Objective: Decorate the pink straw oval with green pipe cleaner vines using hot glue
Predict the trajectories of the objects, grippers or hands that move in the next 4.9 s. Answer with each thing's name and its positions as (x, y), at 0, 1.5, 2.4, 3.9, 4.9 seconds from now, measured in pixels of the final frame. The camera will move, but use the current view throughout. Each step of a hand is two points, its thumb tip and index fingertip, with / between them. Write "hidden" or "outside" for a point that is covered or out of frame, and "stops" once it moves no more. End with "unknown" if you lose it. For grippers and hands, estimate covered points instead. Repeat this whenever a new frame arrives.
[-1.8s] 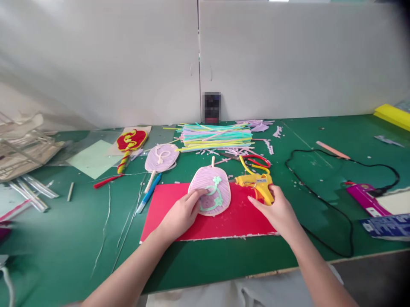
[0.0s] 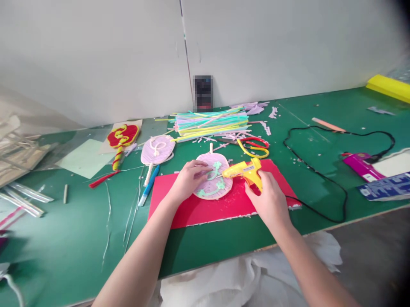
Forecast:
yellow hot glue gun: (249, 171) (247, 171) (250, 171) (262, 151) hidden
right hand: (249, 183)/(254, 172) (252, 183)/(249, 171) (254, 183)/(252, 171) (262, 151)/(262, 151) unknown

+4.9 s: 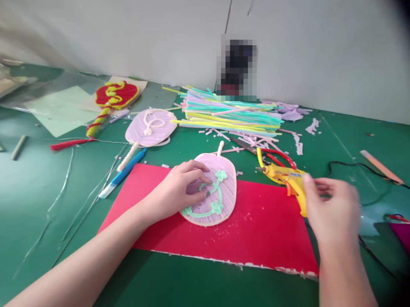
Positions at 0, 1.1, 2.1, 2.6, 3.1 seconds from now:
left hand: (205, 191)/(209, 187) (206, 192)/(211, 186) (196, 187)/(212, 181) (196, 186)/(216, 180) (196, 187)/(215, 171)

